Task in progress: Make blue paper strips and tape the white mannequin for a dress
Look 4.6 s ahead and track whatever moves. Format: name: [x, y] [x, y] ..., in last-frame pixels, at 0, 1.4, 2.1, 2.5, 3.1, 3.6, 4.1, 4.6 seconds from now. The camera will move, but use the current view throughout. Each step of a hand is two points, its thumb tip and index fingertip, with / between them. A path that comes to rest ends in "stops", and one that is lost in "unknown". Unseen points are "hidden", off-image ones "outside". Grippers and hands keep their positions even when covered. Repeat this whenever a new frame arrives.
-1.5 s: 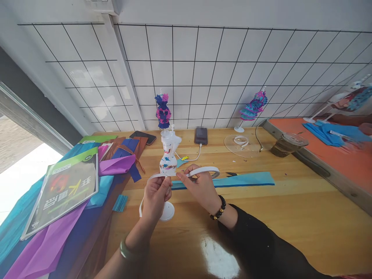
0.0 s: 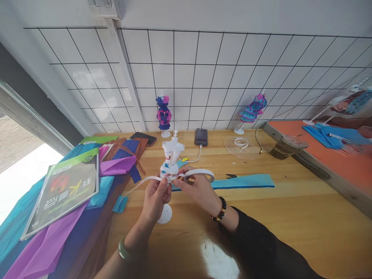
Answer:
small white mannequin on a stand: [170, 167] [175, 169] [178, 164] [174, 168] [170, 170] [167, 169] [170, 170] [195, 194]
white tape roll: [199, 174] [200, 176] [202, 171] [199, 174] [195, 176] [195, 178] [195, 186] [214, 218]
left hand: [165, 178]/[166, 185] [158, 178]/[161, 187] [170, 189]/[174, 192] [164, 179]/[166, 168] [168, 180]/[165, 166] [166, 179]/[161, 166] [170, 182]/[171, 170] [191, 206]/[194, 188]
right hand: [175, 181]/[178, 178] [177, 180]/[178, 162] [179, 174]/[185, 154] [176, 180]/[180, 157] [175, 183]/[175, 162] [177, 181]/[172, 169] [179, 194]/[183, 167] [200, 237]/[205, 206]

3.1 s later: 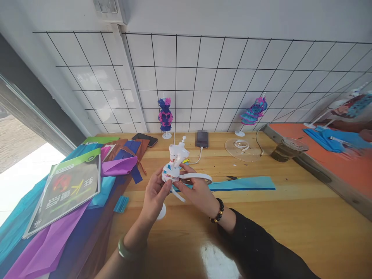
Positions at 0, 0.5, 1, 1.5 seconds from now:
small white mannequin on a stand: [171, 170] [168, 169] [171, 170] [196, 194]
white tape roll: [196, 177] [196, 179] [196, 187] [215, 219]
left hand: [170, 181]/[167, 167] [167, 180]/[162, 166] [171, 182]/[172, 171] [192, 206]/[196, 189]
right hand: [176, 184]/[177, 163] [179, 182]/[174, 169] [180, 194]/[185, 168] [201, 239]/[206, 207]

